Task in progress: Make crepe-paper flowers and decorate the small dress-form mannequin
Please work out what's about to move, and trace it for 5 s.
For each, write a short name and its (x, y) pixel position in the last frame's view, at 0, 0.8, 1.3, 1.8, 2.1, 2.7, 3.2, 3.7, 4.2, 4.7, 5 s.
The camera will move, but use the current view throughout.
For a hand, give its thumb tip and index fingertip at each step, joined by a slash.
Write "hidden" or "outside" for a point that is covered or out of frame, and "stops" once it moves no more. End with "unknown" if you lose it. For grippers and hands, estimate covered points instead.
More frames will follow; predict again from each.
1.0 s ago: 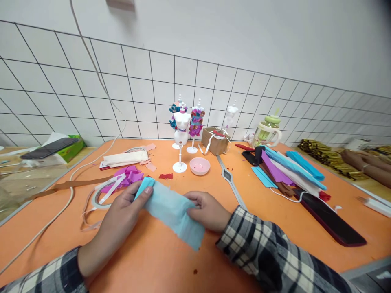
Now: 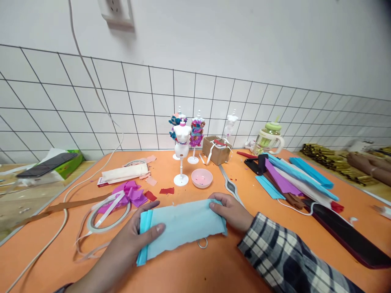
light blue crepe paper strip: (181, 227) (174, 218) (173, 216) (171, 221) (168, 217) (170, 224) (171, 226) (170, 227) (171, 231) stops
small metal scissors: (202, 242) (202, 242) (203, 241) (198, 240) (196, 266) (192, 274) (191, 276) (194, 273) (195, 274) (194, 273) (193, 269)
left hand: (163, 222)/(160, 205) (165, 223)/(163, 217) (160, 221)/(163, 213) (161, 225)/(162, 213) (160, 224)/(160, 215) (167, 232)/(169, 223) (169, 227)/(172, 226) (168, 227)/(174, 219) (174, 243)/(179, 230) (176, 242)/(177, 231) (177, 241)/(179, 229)
right hand: (208, 204)/(209, 206) (208, 214)/(210, 215) (213, 237)/(212, 242) (210, 243)/(208, 247) (194, 283)/(192, 266) outside outside outside outside outside/(185, 292) outside/(185, 291)

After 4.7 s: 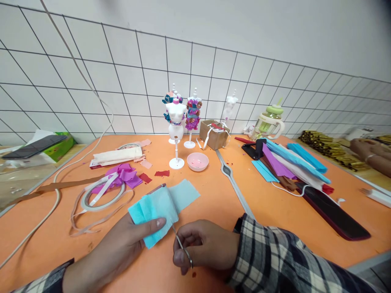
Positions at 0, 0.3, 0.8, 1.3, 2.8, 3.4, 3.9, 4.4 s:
small metal scissors: (182, 246) (182, 243) (181, 241) (181, 237) (181, 240) stops
left hand: (167, 219)/(170, 210) (168, 218)/(171, 208) (168, 219)/(170, 202) (166, 211)/(170, 203) (165, 220)/(171, 211) (167, 220)/(172, 211) (167, 222)/(168, 218) (168, 223)/(167, 221)
right hand: (168, 270)/(176, 263) (169, 263)/(177, 261) (170, 267)/(176, 259) (168, 266)/(179, 255) (168, 269)/(179, 258) stops

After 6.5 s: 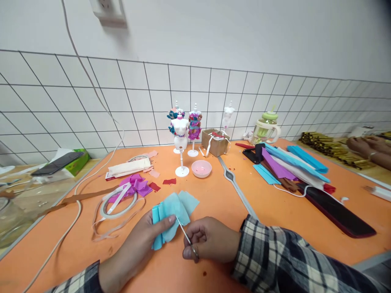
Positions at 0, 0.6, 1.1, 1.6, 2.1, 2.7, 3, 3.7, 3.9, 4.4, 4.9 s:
left hand: (178, 217)/(175, 220) (180, 218)/(174, 220) (179, 221)/(173, 225) (180, 222)/(174, 225) (181, 223)/(172, 228) (181, 223)/(176, 225) (183, 225)/(177, 223) (179, 219)/(178, 223) (178, 218)/(178, 223) (179, 218)/(179, 223) (180, 220)/(177, 228)
right hand: (178, 263)/(187, 252) (179, 253)/(186, 252) (179, 257)/(186, 255) stops

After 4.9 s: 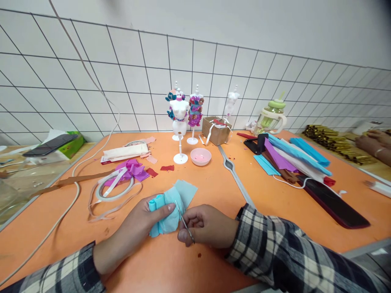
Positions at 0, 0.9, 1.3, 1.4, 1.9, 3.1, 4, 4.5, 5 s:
right hand: (173, 242)/(182, 240) (172, 245)/(183, 240) (173, 245)/(184, 240) (173, 246)/(183, 241) (173, 248)/(185, 241) (173, 247)/(183, 240) (173, 250)/(184, 243) stops

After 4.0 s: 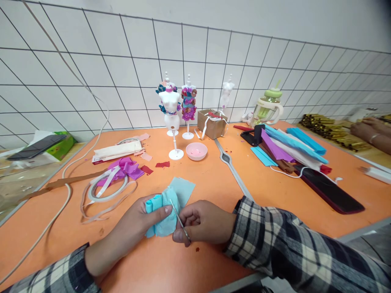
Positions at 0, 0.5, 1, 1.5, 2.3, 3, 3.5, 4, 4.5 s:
left hand: (173, 208)/(168, 214) (173, 208)/(168, 215) (171, 206)/(167, 212) (170, 203)/(164, 212) (173, 205)/(165, 213) (172, 205)/(164, 214) (172, 206)/(165, 215) (167, 201)/(166, 209) (172, 205)/(165, 215)

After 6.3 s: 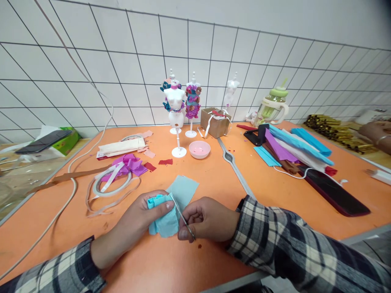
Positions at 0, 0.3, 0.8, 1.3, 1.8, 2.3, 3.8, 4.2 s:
light blue crepe paper strip: (171, 207) (171, 207) (171, 207) (171, 206) (170, 211) (168, 213) (170, 220) (170, 220)
small metal scissors: (183, 217) (183, 217) (183, 219) (184, 217) (185, 230) stops
left hand: (176, 204)/(169, 213) (175, 204)/(168, 213) (175, 202)/(169, 212) (171, 200)/(171, 195) (173, 206)/(175, 205) (176, 216)/(170, 215) (180, 223)/(167, 222) (181, 223)/(167, 223)
right hand: (173, 248)/(181, 237) (173, 249)/(181, 237) (173, 248)/(182, 236) (173, 246)/(181, 234) (178, 264)/(177, 244) (182, 261)/(176, 248) (181, 261)/(181, 249) (182, 262)/(183, 248)

